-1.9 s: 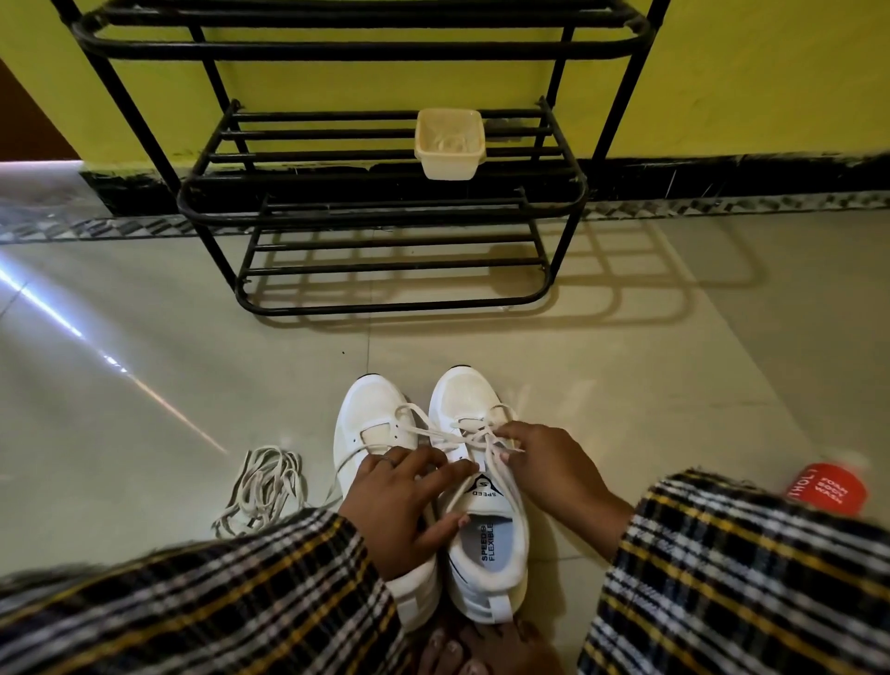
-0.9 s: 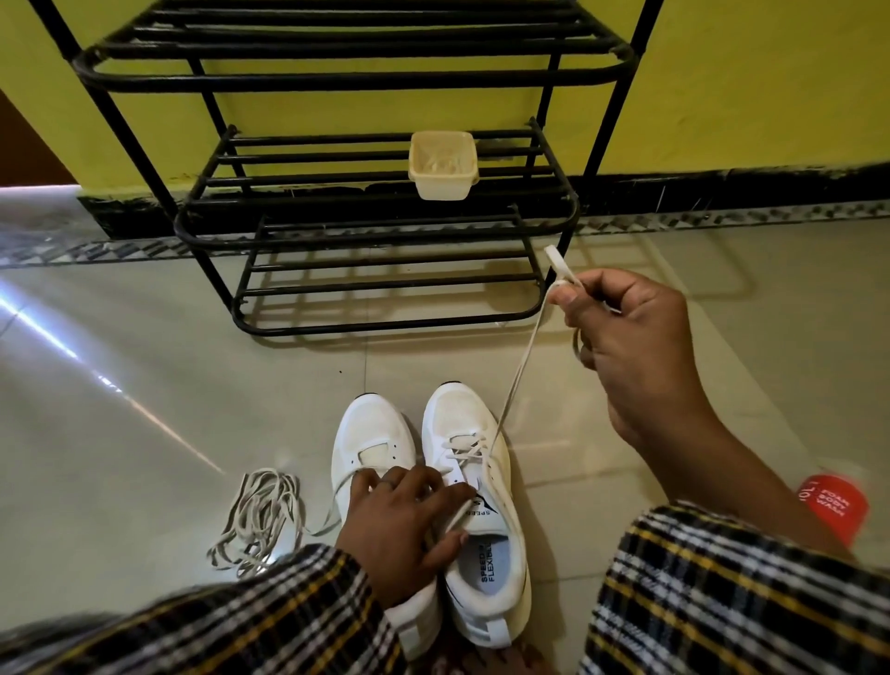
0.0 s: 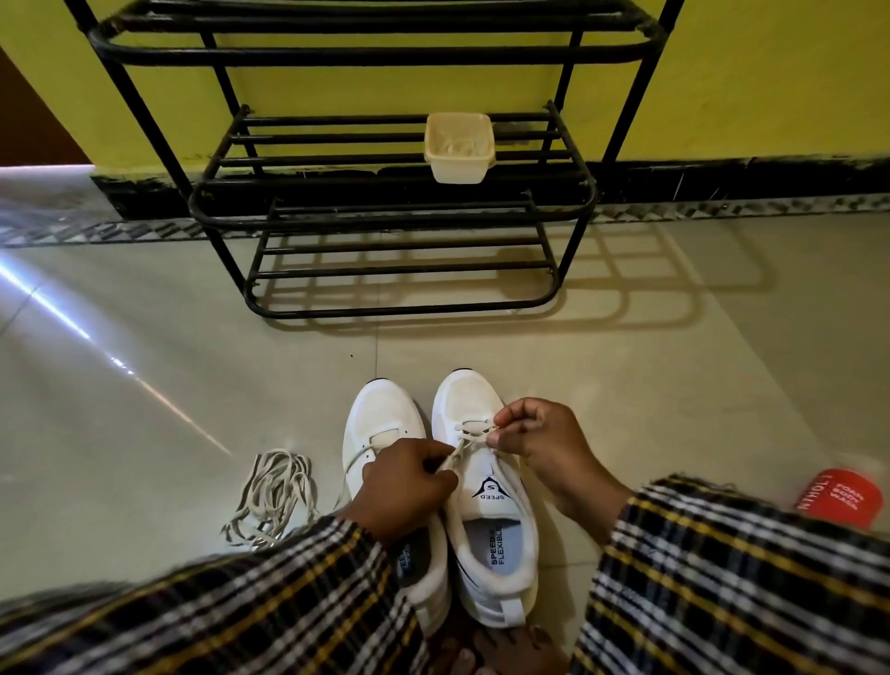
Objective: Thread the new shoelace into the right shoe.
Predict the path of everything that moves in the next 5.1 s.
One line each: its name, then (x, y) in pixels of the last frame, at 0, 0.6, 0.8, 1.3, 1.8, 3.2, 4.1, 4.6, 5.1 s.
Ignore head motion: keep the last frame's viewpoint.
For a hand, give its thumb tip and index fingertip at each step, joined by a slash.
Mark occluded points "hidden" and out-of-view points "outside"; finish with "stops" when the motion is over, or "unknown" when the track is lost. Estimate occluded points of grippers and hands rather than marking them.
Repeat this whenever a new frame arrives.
white sneaker: (484, 494) (482, 495) (485, 495) (483, 490) (489, 461) (490, 461) (486, 462) (485, 449) (491, 465)
off-white shoelace: (480, 438) (466, 440) (465, 444) (490, 445) (446, 408) (440, 413) (438, 423) (428, 401) (431, 421)
left hand: (447, 475)/(464, 465) (453, 480)/(472, 455) (455, 455)/(467, 456) (458, 448)/(457, 459) (331, 293)/(353, 292) (392, 340)/(379, 349) (403, 415)/(398, 376) (393, 373)/(405, 403) (438, 382)/(453, 373)
right hand: (486, 446)/(495, 430) (459, 457)/(475, 447) (464, 457)/(476, 451) (452, 560)/(462, 554) (456, 534)/(454, 528) (454, 536)/(450, 522) (451, 536)/(450, 527) (430, 510)/(437, 458) (431, 479)/(417, 469)

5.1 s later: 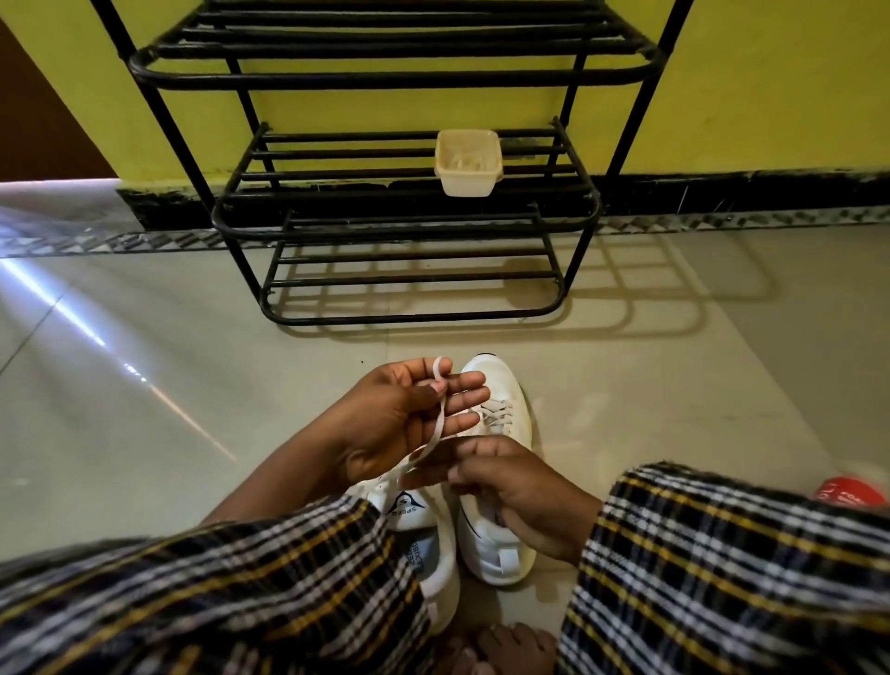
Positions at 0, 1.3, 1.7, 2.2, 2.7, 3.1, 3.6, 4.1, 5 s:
white sneaker: (496, 466) (496, 466) (496, 466) (496, 466) (496, 477) (494, 497) (493, 500) stops
off-white shoelace: (439, 422) (462, 425) (490, 424) (488, 424) (492, 432) (487, 441) (483, 445) stops
left hand: (447, 385)/(462, 376) (337, 402)/(353, 406) (475, 430)/(489, 422) (479, 427)/(479, 428) (491, 444)/(496, 443) (490, 453)/(486, 462) (492, 463)/(493, 475) (488, 466)/(494, 476) (474, 463)/(489, 480)
right hand: (439, 478)/(426, 469) (580, 417)/(569, 425) (500, 429)/(500, 431) (489, 433)/(497, 439) (505, 449)/(521, 463) (499, 474)/(513, 467) (505, 523)/(535, 528) (498, 497)/(523, 504) (481, 509)/(501, 494)

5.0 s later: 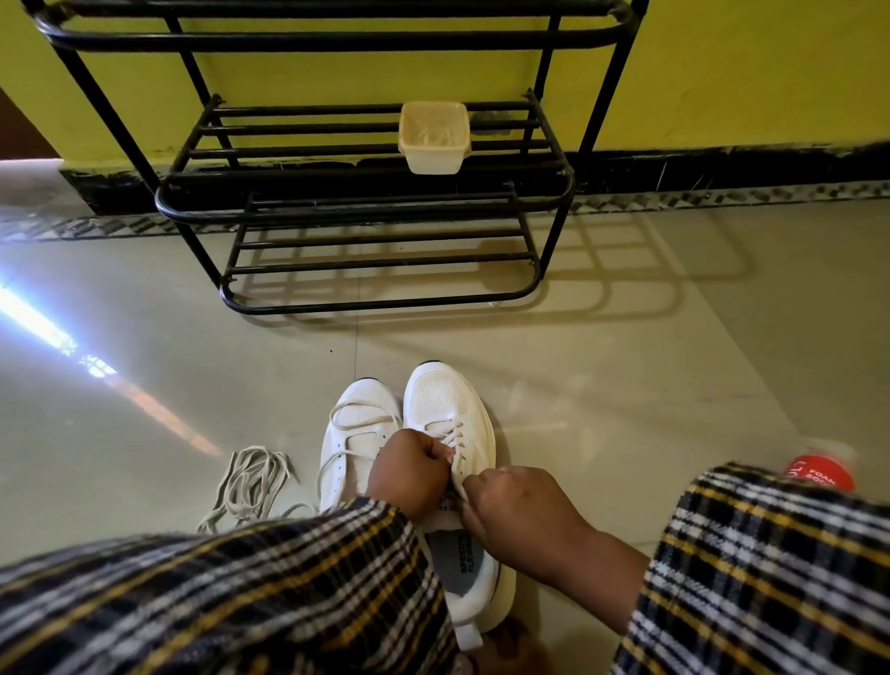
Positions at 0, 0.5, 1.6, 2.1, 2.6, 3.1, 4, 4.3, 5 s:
off-white shoelace: (445, 436) (447, 437) (448, 438) (457, 439) (459, 441) (470, 440) (474, 435) (481, 436) (464, 446)
left hand: (443, 455)/(457, 472) (439, 460)/(457, 476) (447, 516)/(451, 481) (450, 520)/(457, 485) (450, 520)/(459, 482) (446, 521)/(457, 486) (449, 521)/(454, 480) (450, 522)/(456, 480) (435, 475)/(435, 461)
right hand: (448, 503)/(470, 486) (463, 551)/(482, 518) (465, 457)/(461, 455) (500, 409)/(495, 402) (494, 414)/(488, 407) (502, 370)/(491, 383) (494, 414)/(491, 425) (518, 383)/(514, 398) (502, 437)/(488, 418)

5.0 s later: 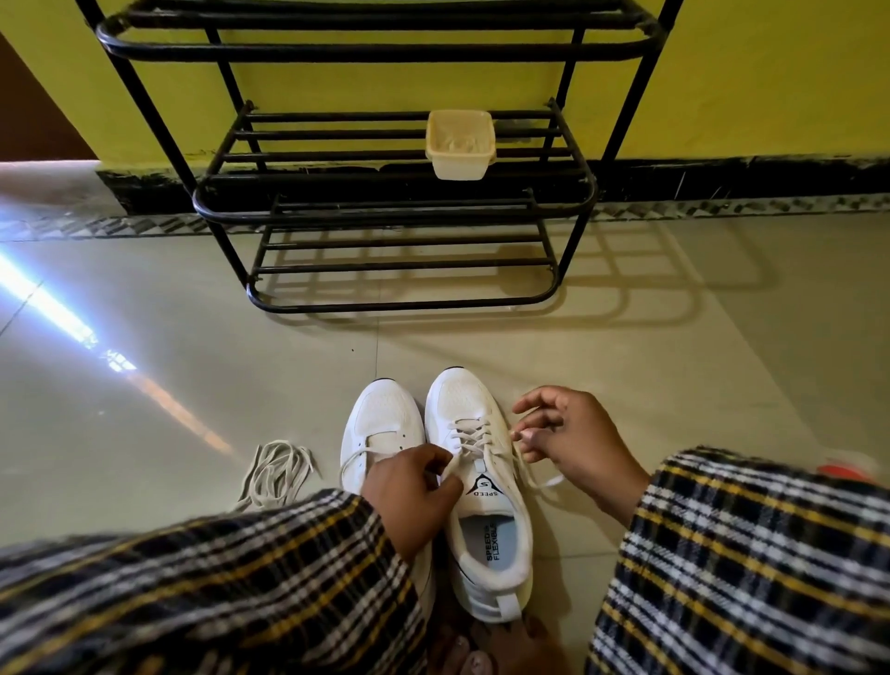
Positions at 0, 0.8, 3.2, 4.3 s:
off-white shoelace: (488, 444) (474, 440) (471, 442) (464, 432)
left hand: (459, 472)/(459, 459) (458, 464)/(460, 449) (443, 450)/(463, 454) (427, 402)/(438, 417)
right hand: (526, 436)/(513, 418) (479, 444)/(485, 434) (481, 461)/(490, 467) (448, 548)/(440, 523)

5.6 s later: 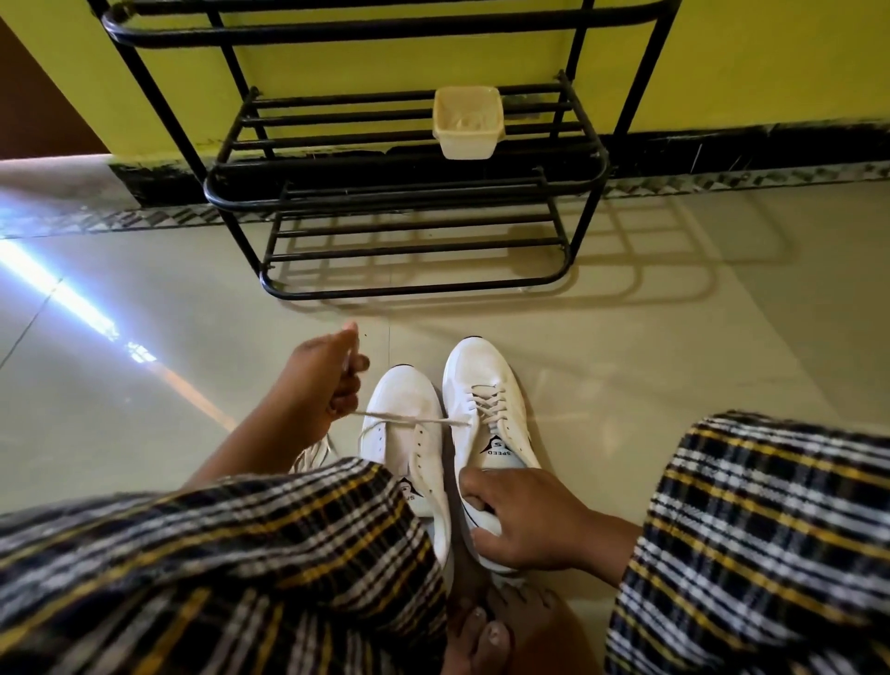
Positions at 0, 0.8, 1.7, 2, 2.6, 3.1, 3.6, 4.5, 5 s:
off-white shoelace: (445, 420) (469, 415) (440, 394) (462, 389) (492, 403) (488, 404) (497, 406) (497, 411) (496, 418)
left hand: (355, 326)/(359, 350) (429, 399)/(433, 400) (443, 336)/(472, 353) (352, 348)/(359, 363) (479, 394)/(492, 372) (476, 402)/(478, 406) (496, 419)/(492, 429) (499, 420)/(502, 422) (493, 451)/(474, 404)
right hand: (465, 527)/(481, 511) (465, 527)/(464, 501) (438, 458)/(444, 471) (539, 385)/(532, 403) (507, 400)/(508, 407) (496, 446)/(513, 443) (518, 441)/(513, 439) (517, 445)/(520, 458) (514, 435)/(512, 432)

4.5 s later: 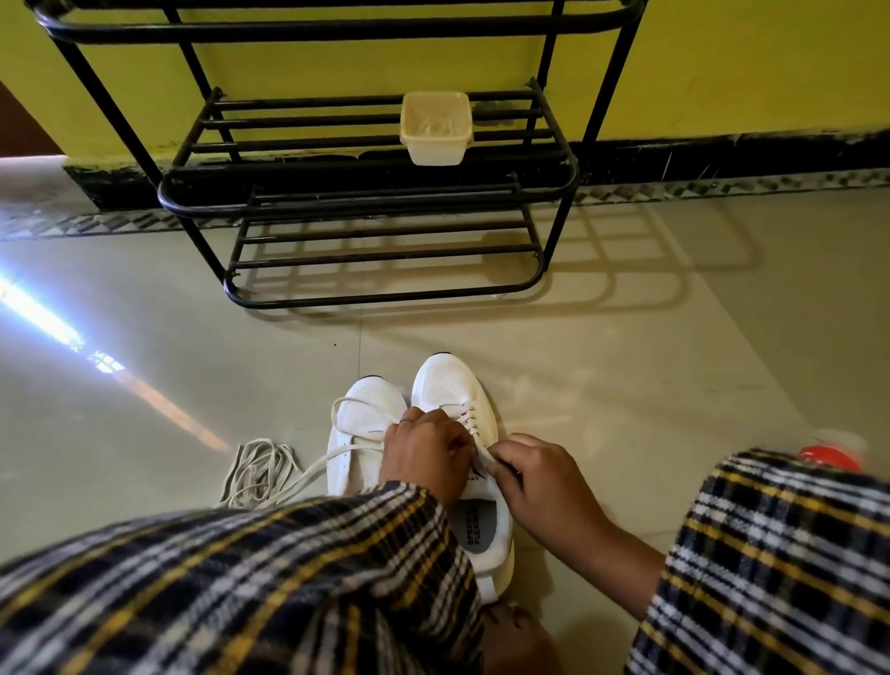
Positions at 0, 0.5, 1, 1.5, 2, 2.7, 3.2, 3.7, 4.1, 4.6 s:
off-white shoelace: (466, 423) (465, 431) (466, 430) (484, 427) (470, 436) (471, 435) (468, 419) (484, 433) (485, 433) (469, 436)
left hand: (467, 433)/(471, 434) (460, 466)/(441, 417) (446, 498)/(444, 438) (447, 500)/(445, 440) (443, 505)/(452, 462) (445, 505)/(448, 462) (443, 506)/(449, 465) (437, 505)/(446, 473) (445, 502)/(448, 470) (453, 459)/(437, 454)
right hand: (485, 460)/(489, 472) (483, 448)/(481, 445) (490, 431)/(491, 436) (558, 296)/(548, 308) (486, 442)/(498, 453) (472, 450)/(469, 434) (479, 411)/(478, 413) (514, 366)/(514, 371) (527, 360)/(521, 376) (538, 375)/(522, 379)

